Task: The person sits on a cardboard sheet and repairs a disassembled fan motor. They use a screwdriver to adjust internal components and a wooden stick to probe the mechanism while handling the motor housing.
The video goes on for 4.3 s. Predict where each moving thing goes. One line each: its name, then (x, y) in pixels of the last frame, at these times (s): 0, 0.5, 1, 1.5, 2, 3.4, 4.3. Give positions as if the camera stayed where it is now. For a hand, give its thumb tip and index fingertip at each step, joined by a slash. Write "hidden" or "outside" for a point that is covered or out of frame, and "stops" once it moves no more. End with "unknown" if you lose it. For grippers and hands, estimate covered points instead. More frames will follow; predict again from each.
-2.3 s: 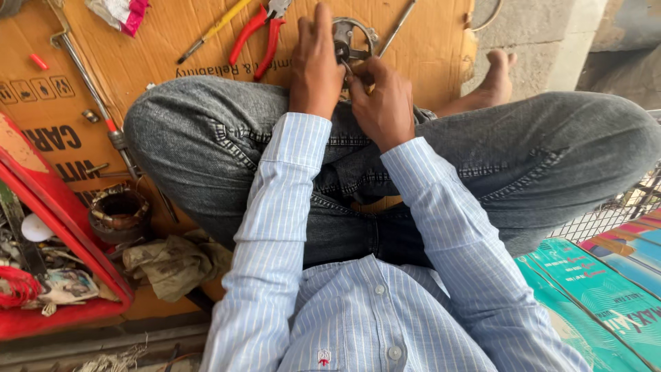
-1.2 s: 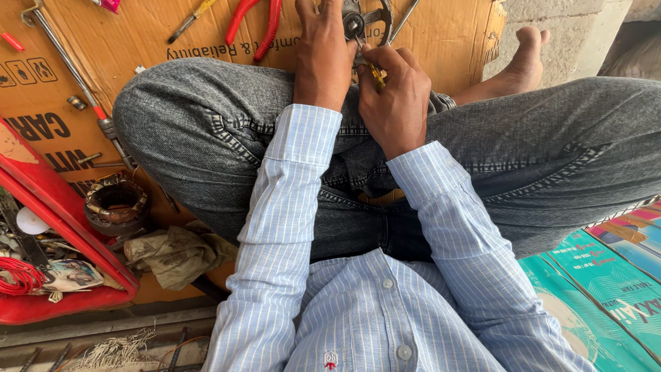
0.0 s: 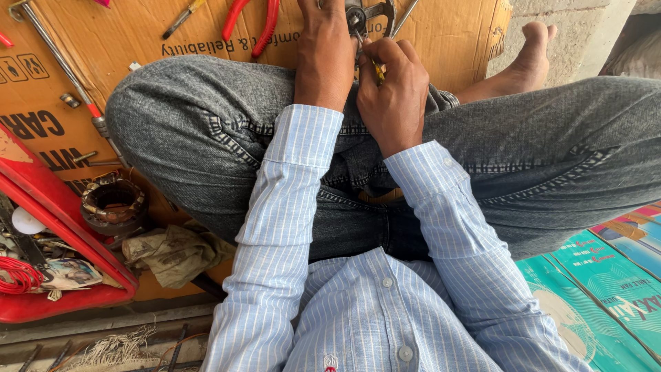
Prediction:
grey metal motor end housing: (359, 19) (361, 16) (358, 13) (357, 10) (356, 11) outside outside
small yellow screwdriver: (374, 62) (375, 60) (383, 52) (377, 42) (383, 32) (344, 63) (386, 53)
right hand: (364, 56)/(367, 48) (365, 53)/(367, 44) (375, 51)/(383, 42) (366, 39)/(369, 29) (368, 36)/(374, 16) (406, 90)/(401, 98) (465, 46)/(471, 18)

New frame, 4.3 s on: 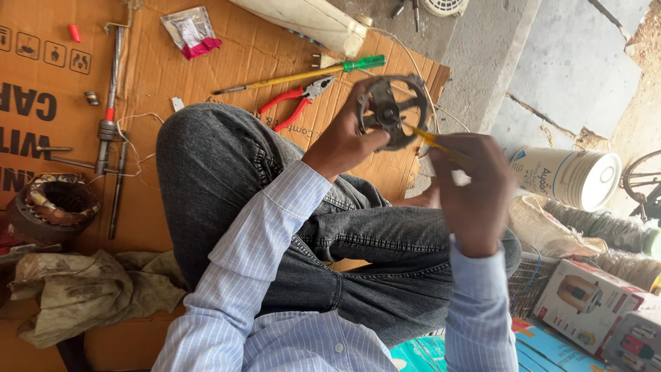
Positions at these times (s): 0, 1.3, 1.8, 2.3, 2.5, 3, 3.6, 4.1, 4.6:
grey metal motor end housing: (391, 113) (300, 34) (344, 65) (351, 65) (350, 65) (380, 103) (347, 76) (318, 62) (328, 62)
small yellow screwdriver: (429, 138) (344, 125) stops
long yellow-shaft screwdriver with green handle: (302, 75) (427, 135) (412, 164) (417, 169) (420, 170) (541, 137) (483, 149) (363, 218) (518, 147)
left hand: (382, 135)/(383, 79) (235, 32)/outside (295, 48)/outside (308, 47)/outside (319, 47)/(341, 7) (365, 75)/(390, 43) (307, 56)/(317, 47) (275, 53)/(278, 40) (288, 48)/(285, 18)
right hand: (441, 154)/(447, 142) (459, 179)/(455, 156) (442, 227)/(445, 201) (447, 226)/(442, 212) (449, 223)/(444, 209) (563, 156)/(554, 127) (524, 196)/(527, 158) (351, 292)/(355, 260) (517, 211)/(517, 186)

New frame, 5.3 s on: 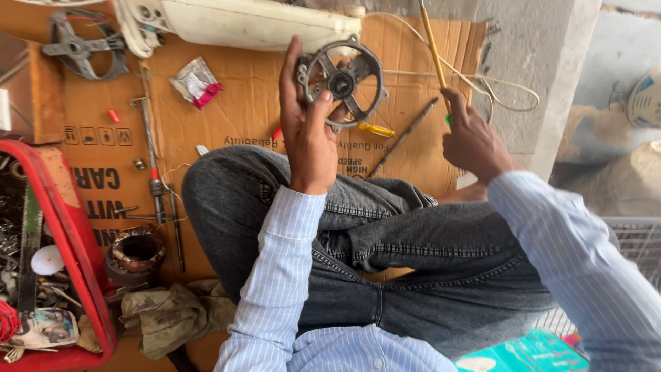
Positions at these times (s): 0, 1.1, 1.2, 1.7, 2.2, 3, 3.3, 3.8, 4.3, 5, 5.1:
grey metal motor end housing: (342, 84) (361, 104) (356, 114) (378, 116) (381, 115) (379, 114) (379, 114) (379, 115) (378, 112) (380, 117) (379, 118)
small yellow screwdriver: (373, 128) (396, 132) (398, 132) (406, 136) (399, 135) (399, 137) (398, 136) (398, 137) (383, 130) (396, 134) (395, 137)
long yellow-shaft screwdriver with green handle: (437, 64) (437, 84) stops
left hand: (326, 94)/(294, 40) (338, 102)/(329, 89) (339, 108)/(332, 99) (392, 143)/(366, 85) (395, 140)/(369, 87) (393, 136)/(365, 86) (392, 136)/(365, 85) (390, 139)/(366, 86) (364, 129)/(364, 86) (382, 134)/(366, 88) (382, 135)/(367, 89)
right hand: (451, 135)/(447, 92) (382, 137)/(378, 123) (406, 139)/(398, 125) (403, 143)/(405, 127) (398, 137)/(395, 127) (396, 139)/(391, 124) (396, 139)/(390, 124) (393, 136)/(389, 123) (387, 132)/(385, 126) (392, 136)/(389, 125) (391, 138)/(388, 126)

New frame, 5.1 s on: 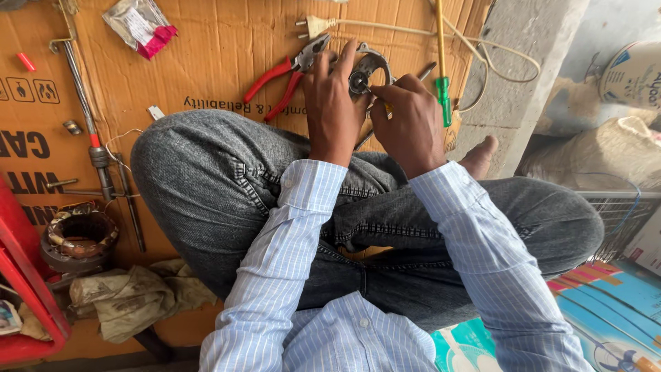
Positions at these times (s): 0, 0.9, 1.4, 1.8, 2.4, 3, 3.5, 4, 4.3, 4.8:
small yellow screwdriver: (381, 100) (382, 101) (385, 100) (386, 99) (381, 93) (380, 88) (379, 83) (389, 89) (392, 109) (389, 110)
left hand: (365, 97)/(350, 38) (364, 96)/(351, 38) (338, 91)/(344, 44) (361, 92)/(349, 34) (357, 93)/(347, 35) (346, 89)/(354, 34) (353, 95)/(354, 38) (351, 96)/(358, 35) (351, 92)/(371, 38) (365, 98)/(366, 32)
right hand: (378, 102)/(374, 87) (375, 101)/(373, 88) (365, 96)/(367, 93) (379, 95)/(378, 86) (372, 97)/(372, 85) (385, 97)/(378, 82) (381, 87)/(377, 79) (389, 97)/(390, 85) (386, 114)/(390, 99) (383, 113)/(386, 100)

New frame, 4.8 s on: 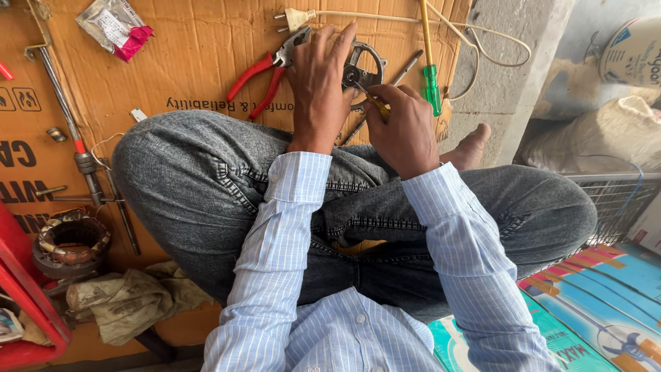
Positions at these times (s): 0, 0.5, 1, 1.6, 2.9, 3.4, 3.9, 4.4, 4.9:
right hand: (369, 104)/(372, 90) (364, 105)/(367, 92) (365, 104)/(367, 89) (364, 101)/(366, 88) (364, 97)/(363, 88) (367, 98)/(369, 91) (364, 101)/(368, 93) (364, 102)/(365, 92) (361, 93)/(362, 89)

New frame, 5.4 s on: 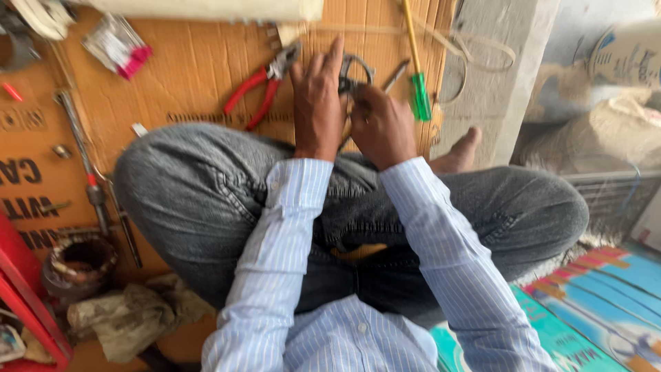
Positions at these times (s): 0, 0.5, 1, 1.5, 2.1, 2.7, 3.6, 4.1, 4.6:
grey metal motor end housing: (351, 83) (349, 84) (336, 87) (342, 85) (345, 80) (351, 81) (341, 86) (348, 86) (347, 87)
small yellow screwdriver: (360, 112) (361, 113) (359, 95) (356, 74) (355, 42) (411, 57) (396, 51) (366, 114) (367, 114)
left hand: (342, 97)/(335, 35) (328, 86)/(335, 29) (346, 101)/(348, 71) (345, 102)/(345, 40) (345, 96)/(337, 35) (353, 97)/(334, 36) (344, 111)/(300, 37) (354, 118)/(340, 49) (351, 121)/(338, 46)
right hand: (360, 105)/(356, 98) (356, 115)/(356, 94) (352, 91)/(340, 61) (355, 72)/(365, 51) (344, 48)/(354, 22) (421, 56)/(431, 60) (396, 73)/(408, 41) (364, 117)/(367, 104) (363, 118)/(364, 105)

